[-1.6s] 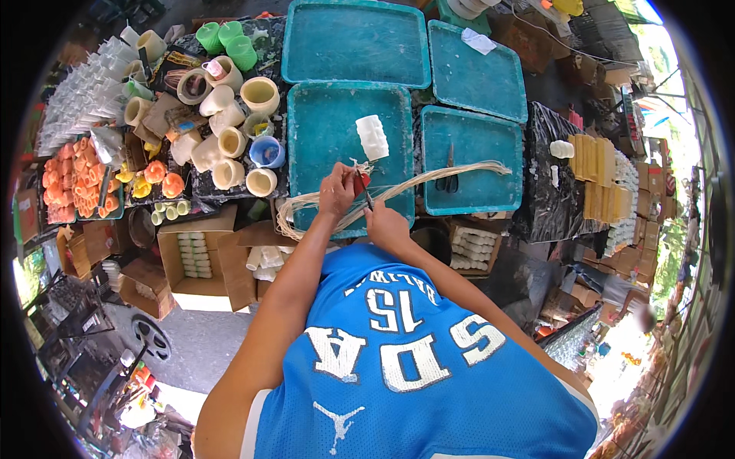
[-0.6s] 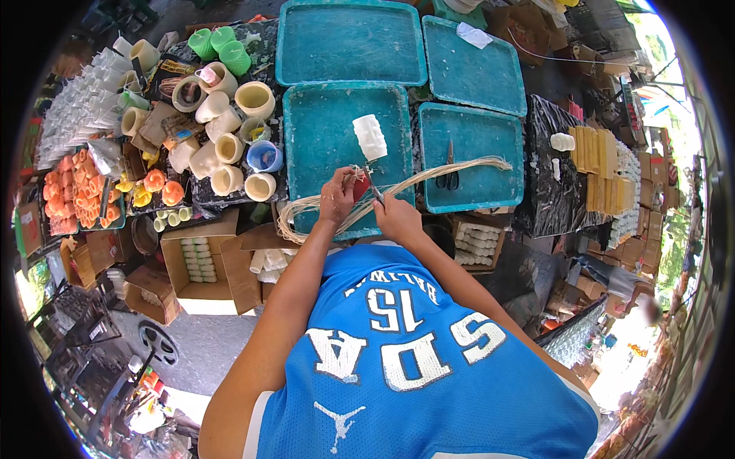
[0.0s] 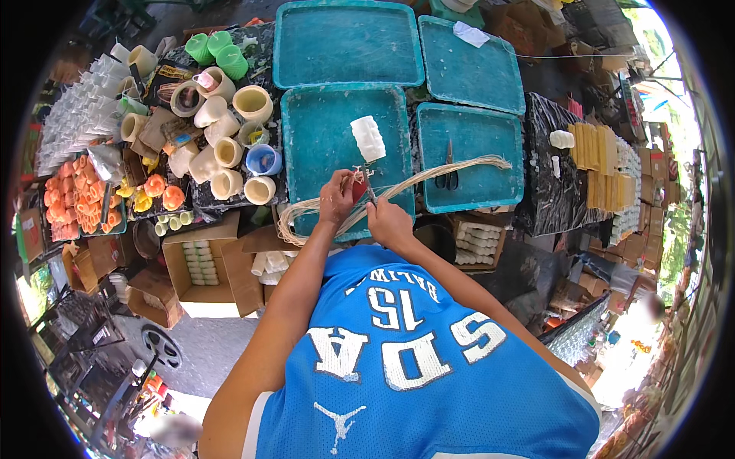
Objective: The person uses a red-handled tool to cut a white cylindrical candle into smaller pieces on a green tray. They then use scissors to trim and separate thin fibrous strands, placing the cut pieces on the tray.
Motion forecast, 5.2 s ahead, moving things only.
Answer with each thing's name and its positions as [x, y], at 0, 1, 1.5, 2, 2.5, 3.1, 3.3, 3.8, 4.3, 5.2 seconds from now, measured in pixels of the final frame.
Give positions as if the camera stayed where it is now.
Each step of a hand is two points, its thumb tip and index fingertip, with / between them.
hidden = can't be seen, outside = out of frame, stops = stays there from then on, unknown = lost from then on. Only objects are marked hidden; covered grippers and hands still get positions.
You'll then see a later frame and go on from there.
utility knife: [372, 196] [363, 202] [362, 193] [360, 197] [358, 204] [360, 202] [357, 202] [357, 201] [365, 203] [358, 201]
right hand: [369, 204]/[379, 211] [361, 211]/[372, 212] [358, 204]/[369, 206] [358, 207]/[369, 209] [357, 214]/[367, 216] [359, 212]/[369, 214] [356, 213]/[366, 215] [356, 214]/[363, 214] [362, 212]/[371, 215] [356, 212]/[365, 213]

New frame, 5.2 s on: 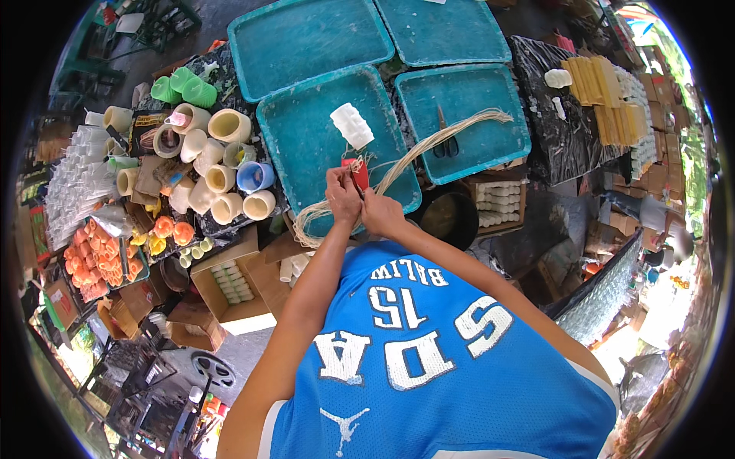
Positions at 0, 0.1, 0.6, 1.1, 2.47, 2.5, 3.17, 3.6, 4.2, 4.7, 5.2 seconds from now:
utility knife: [359, 190] [360, 189] [368, 197] [361, 188] [361, 189] [360, 187] [360, 188] [361, 190] [360, 185] [362, 191] [381, 171]
right hand: [360, 202]/[370, 201] [360, 200]/[370, 200] [367, 205]/[378, 207] [363, 198]/[372, 197] [362, 201]/[372, 201] [361, 198]/[372, 197] [361, 197]/[371, 197] [361, 201]/[373, 201] [360, 196]/[371, 197] [362, 203]/[371, 204] [369, 177]/[384, 183]

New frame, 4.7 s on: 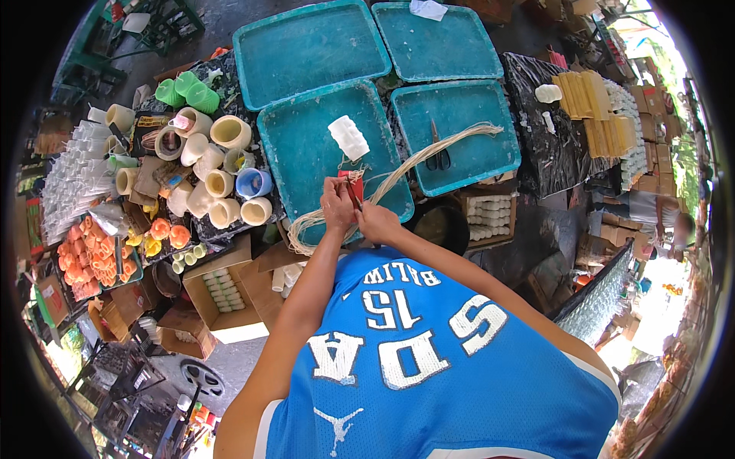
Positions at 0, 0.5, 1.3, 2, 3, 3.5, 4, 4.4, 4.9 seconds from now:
utility knife: [357, 202] [376, 183] [355, 204] [355, 199] [350, 206] [349, 200] [378, 184] [356, 176] [352, 171]
long bundle of cream wick strands: [390, 180] [398, 175] [393, 178] [395, 177] [405, 174] [427, 158] [401, 170] stops
right hand: [356, 214]/[366, 216] [364, 189]/[378, 195] [354, 212]/[362, 215] [354, 212]/[363, 216] [348, 223]/[354, 222] [346, 222]/[350, 220] [371, 193]/[379, 198] [351, 188]/[359, 184] [342, 191]/[346, 196]

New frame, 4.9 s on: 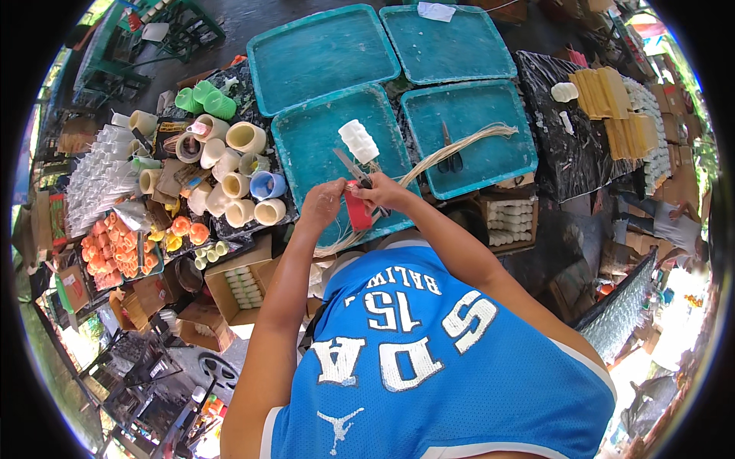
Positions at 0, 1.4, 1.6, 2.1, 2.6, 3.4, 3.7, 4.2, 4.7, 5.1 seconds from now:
utility knife: [358, 173] [415, 135] [422, 159] [430, 124] [439, 135] stops
white cylindrical candle: [358, 141] [358, 141] [358, 141] [358, 141] [358, 141] [359, 138] [369, 130] stops
clump of wick trimmings: [372, 168] [372, 168] [372, 168] [372, 168] [369, 168] [354, 166] [350, 163] [364, 164] [377, 164] [386, 165]
small tuft of cut wick ends: hidden [297, 189] [299, 186] [314, 181] [341, 162] [324, 184] [302, 201] [300, 210] [279, 222] [264, 230]
left hand: [340, 189]/[340, 188] [301, 186]/[305, 195] [308, 184]/[308, 192] [325, 181]/[316, 188] [348, 166]/[343, 165] [330, 185]/[329, 181] [308, 199]/[308, 196] [304, 208]/[305, 204] [283, 219]/[286, 218] [271, 228]/[272, 221]
right hand: [351, 193]/[356, 198] [410, 143]/[411, 144] [417, 171]/[413, 153] [411, 144]/[417, 132] [369, 172]/[373, 168] [368, 175]/[360, 162] [368, 178]/[355, 156] [369, 183]/[331, 172] [384, 180]/[373, 175] [382, 162]/[380, 156]

